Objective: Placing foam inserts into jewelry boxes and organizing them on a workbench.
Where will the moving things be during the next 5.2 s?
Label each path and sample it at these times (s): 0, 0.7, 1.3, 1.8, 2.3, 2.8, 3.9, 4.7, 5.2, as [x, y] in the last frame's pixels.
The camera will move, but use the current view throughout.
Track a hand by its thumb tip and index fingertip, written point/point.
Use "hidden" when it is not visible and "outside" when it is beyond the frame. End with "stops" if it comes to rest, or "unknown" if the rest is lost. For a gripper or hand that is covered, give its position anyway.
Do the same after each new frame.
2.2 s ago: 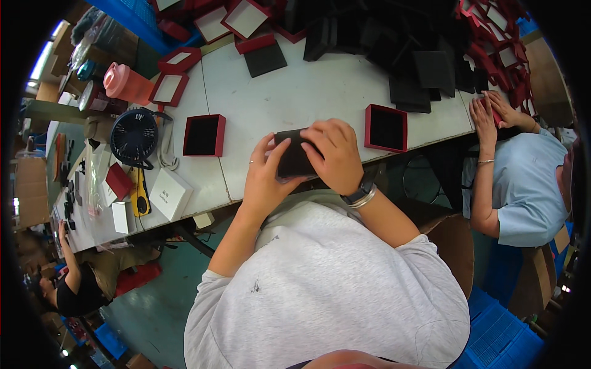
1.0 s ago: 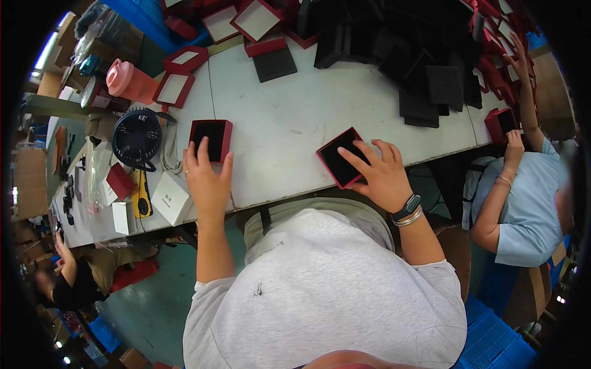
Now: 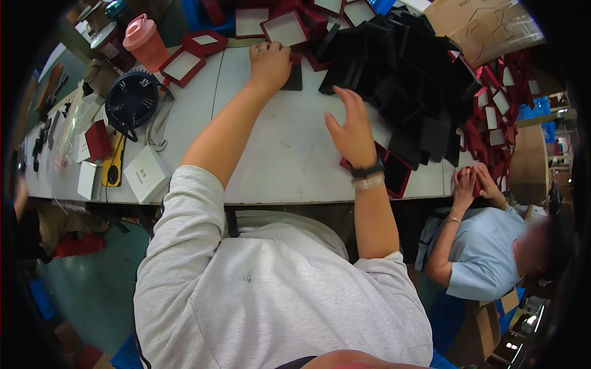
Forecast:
red jewelry box: [288, 55] [244, 134] [271, 167] [280, 173] [280, 168] [279, 172] [319, 178] [396, 171] [396, 171]
red jewelry box: [284, 29] [234, 100] [231, 116] [231, 116] [231, 116] [231, 116] [231, 116] [278, 175] [268, 175]
red jewelry box: hidden [338, 45] [296, 42] stops
black foam insert: hidden hidden [320, 86] [315, 84] [290, 178] [279, 169] [317, 178] [395, 171] [395, 171]
black foam insert: hidden hidden hidden hidden [332, 89] [332, 89] [332, 89] [331, 93] [284, 171]
left hand: [291, 66]/[291, 51] [247, 157]/[245, 150] [269, 194]/[277, 183] [274, 195]/[270, 144] [275, 198]/[274, 139] [281, 193]/[274, 137] [286, 205]/[300, 190] [265, 201]/[260, 146] [264, 200]/[256, 142]
right hand: [332, 115]/[338, 92] [371, 49]/[362, 41] [343, 178]/[346, 167] [314, 96]/[322, 71] [304, 191]/[286, 166] [281, 188]/[284, 155] [315, 205]/[313, 172] [346, 112]/[342, 98] [292, 202]/[283, 191]

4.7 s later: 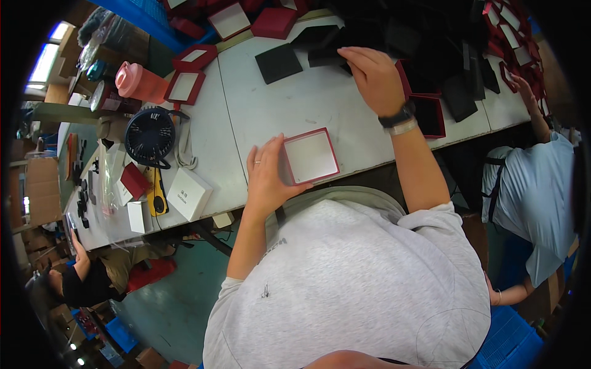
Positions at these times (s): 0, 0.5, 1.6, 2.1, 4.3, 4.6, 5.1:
red jewelry box: [310, 156] [301, 159] [323, 150] [411, 109] [422, 108] stops
red jewelry box: [185, 87] [185, 87] [185, 87] [195, 86] [331, 134] [394, 108] [391, 105]
red jewelry box: [195, 57] [195, 57] [195, 57] [195, 57] [195, 57] [195, 57] [246, 99]
black foam insert: [328, 56] [313, 151] [326, 148] hidden [422, 107] stops
black foam insert: hidden [354, 53] [354, 53] [354, 53] [332, 135] [398, 108] [395, 106]
left hand: [306, 185]/[281, 134] [306, 184]/[276, 132] [304, 166]/[287, 129] [215, 100]/[201, 90] [330, 169]/[317, 119] [288, 79]/[258, 50] [260, 127]/[258, 116]
right hand: [352, 69]/[341, 56] [331, 180]/[318, 171] [339, 176]/[335, 163] [383, 105]/[384, 83] [358, 162]/[349, 152] [408, 129]/[412, 111] [288, 89]/[276, 62]

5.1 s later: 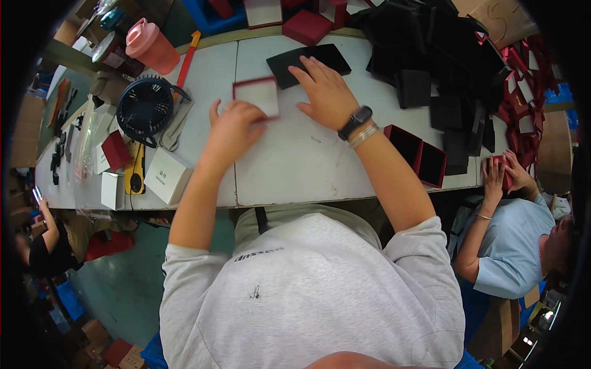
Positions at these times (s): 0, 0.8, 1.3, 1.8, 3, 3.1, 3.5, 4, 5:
red jewelry box: [256, 99] [275, 142] [298, 155] [300, 154] [296, 152] [296, 154] [359, 145] [426, 131] [426, 131]
red jewelry box: [307, 28] [307, 28] [307, 28] [307, 28] [307, 28] [307, 28] [307, 28] [303, 21] [297, 164]
black foam insert: [290, 67] [333, 120] [317, 144] [306, 148] [297, 152] [296, 154] [361, 144] [428, 130] [428, 130]
black foam insert: [330, 60] [330, 60] [330, 60] [330, 60] [330, 60] [330, 60] [330, 60] [332, 74] [314, 172]
left hand: [259, 129]/[260, 117] [298, 179]/[251, 128] [306, 177]/[284, 126] [311, 177]/[286, 132] [296, 181]/[300, 152] [293, 182]/[299, 156] [288, 151]/[291, 115] [314, 36]/[283, 13] [271, 174]/[303, 153]
right hand: [298, 98]/[295, 68] [335, 130]/[314, 117] [340, 140]/[345, 121] [319, 149]/[323, 138] [317, 179]/[313, 150] [321, 179]/[316, 155] [373, 174]/[377, 167] [320, 120]/[331, 84] [291, 210]/[297, 137]

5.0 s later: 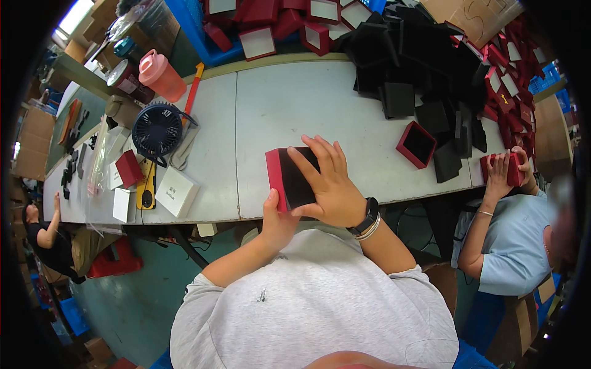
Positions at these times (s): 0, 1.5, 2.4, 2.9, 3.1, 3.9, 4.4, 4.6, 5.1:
red jewelry box: [292, 178] [305, 181] [369, 149] [375, 157] stops
red jewelry box: hidden hidden hidden [224, 0] outside [290, 74] [232, 85] [210, 107] [210, 107]
red jewelry box: hidden hidden hidden hidden hidden [303, 100] [321, 104] [326, 104] [314, 103]
red jewelry box: hidden hidden [309, 37] [309, 37] [309, 37] [309, 37] [309, 37] [309, 37] [336, 41]
black foam insert: [300, 176] [307, 179] [371, 146] [382, 156] stops
left hand: [270, 188]/[298, 170] [260, 185]/[299, 170] [327, 122]/[331, 127] [333, 127]/[333, 130] [336, 129]/[337, 132] [305, 98]/[292, 98] [329, 120]/[303, 94] [331, 120]/[315, 94] [320, 111]/[301, 93]
right hand: [288, 219]/[289, 153] [313, 209]/[324, 189] [375, 174]/[378, 154] [266, 25]/[269, 4] [239, 16]/outside [327, 112]/[324, 86] [268, 69]/[262, 53] [277, 59]/[275, 41] [277, 48]/[277, 37]

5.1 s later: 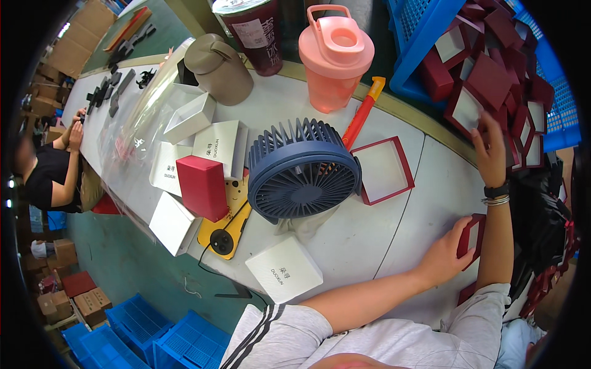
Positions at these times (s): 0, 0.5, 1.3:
red jewelry box: [472, 239] [472, 236] [471, 226]
red jewelry box: [506, 161] [509, 169] [483, 191]
red jewelry box: [466, 111] [461, 123] [461, 123]
left hand: [470, 249]/[467, 215] [470, 245]/[464, 213] [468, 233]/[458, 205]
right hand: [469, 134]/[473, 117] [507, 182]/[523, 169] [541, 208]/[541, 193]

